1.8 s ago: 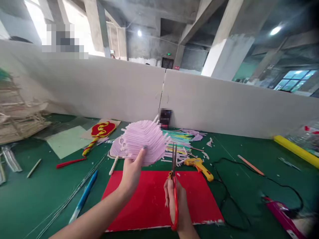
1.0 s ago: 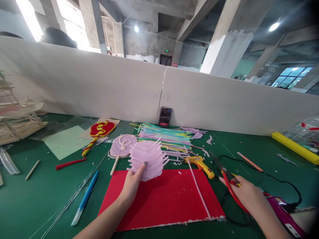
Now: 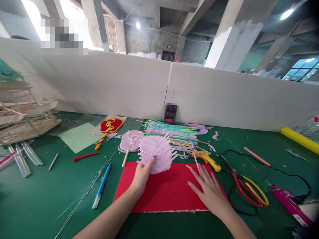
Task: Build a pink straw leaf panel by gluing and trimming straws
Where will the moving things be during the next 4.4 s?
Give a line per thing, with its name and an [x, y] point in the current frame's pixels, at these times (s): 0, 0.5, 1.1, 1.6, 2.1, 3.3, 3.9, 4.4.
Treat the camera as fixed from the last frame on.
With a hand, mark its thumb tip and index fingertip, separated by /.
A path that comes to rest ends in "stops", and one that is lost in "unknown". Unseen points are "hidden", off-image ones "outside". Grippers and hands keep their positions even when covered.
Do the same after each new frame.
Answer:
pink straw leaf panel: [156, 154] [163, 157] [164, 164] [167, 152] [168, 153] [166, 161] stops
single pink straw: [201, 175] [199, 168] [197, 166] [197, 166] [197, 166] [197, 166] [186, 162] [166, 174]
red rectangular mat: [170, 187] [170, 177] stops
left hand: [155, 156]/[155, 154] [160, 160]/[162, 158] [158, 161]/[154, 164] [157, 159]/[156, 157] [158, 160]/[156, 158] [159, 166]/[162, 154] [160, 164]/[164, 161] [164, 174]/[166, 176]
right hand: [190, 184]/[191, 167] [188, 177]/[191, 164] unknown

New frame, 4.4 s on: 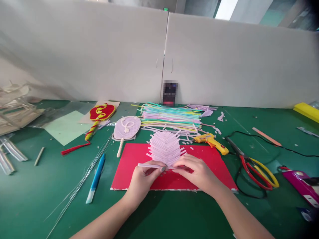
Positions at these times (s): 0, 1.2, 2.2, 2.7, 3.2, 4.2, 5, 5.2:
single pink straw: [166, 167] [171, 178] [170, 178] [173, 180] [172, 180] [165, 171] [170, 171] [177, 169]
left hand: [164, 168]/[166, 170] [171, 178]/[170, 180] [170, 176]/[167, 179] [169, 174]/[171, 180] [172, 179]/[170, 180] [163, 171]/[164, 172] [167, 174]/[170, 179] [177, 205]/[181, 192]
right hand: [175, 170]/[174, 171] [181, 176]/[175, 180] [190, 155]/[190, 148] [179, 169]/[179, 177] [178, 169]/[178, 176] [173, 167]/[171, 173] [179, 172]/[171, 171] [185, 171]/[179, 170]

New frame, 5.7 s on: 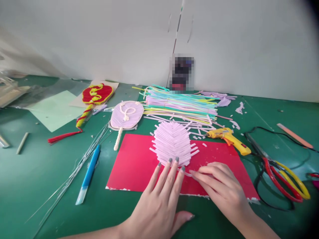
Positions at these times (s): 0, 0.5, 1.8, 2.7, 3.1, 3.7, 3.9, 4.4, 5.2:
single pink straw: [185, 173] [180, 170] [180, 170] [177, 168] [177, 168] [176, 167] [176, 167] [175, 167] [179, 166]
left hand: [192, 219]/[184, 174] [186, 212]/[177, 170] [185, 208]/[178, 170] [184, 204]/[175, 166] [183, 201]/[174, 166] stops
right hand: [202, 176]/[192, 174] [199, 176]/[191, 173] [195, 174]/[189, 174] [196, 175]/[189, 174] [186, 172]/[183, 167] [184, 166]/[179, 167] [185, 165]/[180, 168] [182, 164]/[177, 168] [196, 171]/[184, 163]

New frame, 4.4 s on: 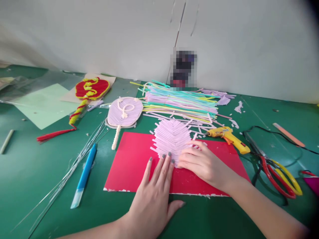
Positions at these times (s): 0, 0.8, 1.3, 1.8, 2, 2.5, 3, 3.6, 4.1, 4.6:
left hand: [186, 199]/[175, 165] [184, 201]/[177, 166] [184, 200]/[183, 167] [183, 199]/[183, 168] [183, 199]/[184, 169] [184, 200]/[183, 167] [183, 200]/[179, 166] [184, 200]/[178, 167] [184, 201]/[181, 167] [182, 198]/[183, 168]
right hand: [185, 164]/[178, 168] [198, 171]/[186, 163] [198, 174]/[186, 163] [198, 165]/[188, 160] [190, 158]/[187, 159] [189, 159]/[189, 163] [186, 156]/[188, 161] [185, 155]/[188, 162] [197, 158]/[190, 162] [204, 165]/[191, 162]

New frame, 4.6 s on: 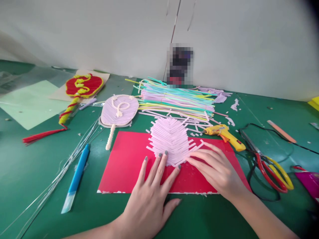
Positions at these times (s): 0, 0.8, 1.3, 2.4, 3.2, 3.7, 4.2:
right hand: [201, 163]/[188, 161] [198, 170]/[187, 163] [190, 160]/[184, 162] [192, 161]/[184, 162] [196, 159]/[188, 160] stops

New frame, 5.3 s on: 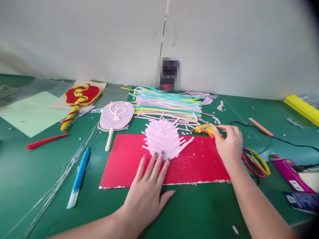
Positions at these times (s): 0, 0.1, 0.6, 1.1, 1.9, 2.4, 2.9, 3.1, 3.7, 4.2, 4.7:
single pink straw: [171, 158] [172, 158] [174, 156] [174, 172] [169, 176] stops
yellow hot glue gun: [211, 131] [211, 131] [222, 128] [224, 133] [198, 150] [198, 149] [199, 149] [199, 149] [201, 149] [204, 148] [206, 147]
left hand: [175, 189]/[169, 162] [174, 189]/[169, 162] [165, 161]/[166, 158] [168, 173]/[172, 173] [160, 161]/[167, 158] stops
right hand: [215, 129]/[217, 126] [211, 131]/[219, 130] [215, 134]/[224, 132] [216, 141]/[228, 136] [199, 158]/[204, 152] [200, 158]/[204, 152] [201, 159]/[204, 152] [201, 159]/[203, 152] [205, 159]/[207, 152] [206, 158]/[210, 151] [209, 158]/[212, 151]

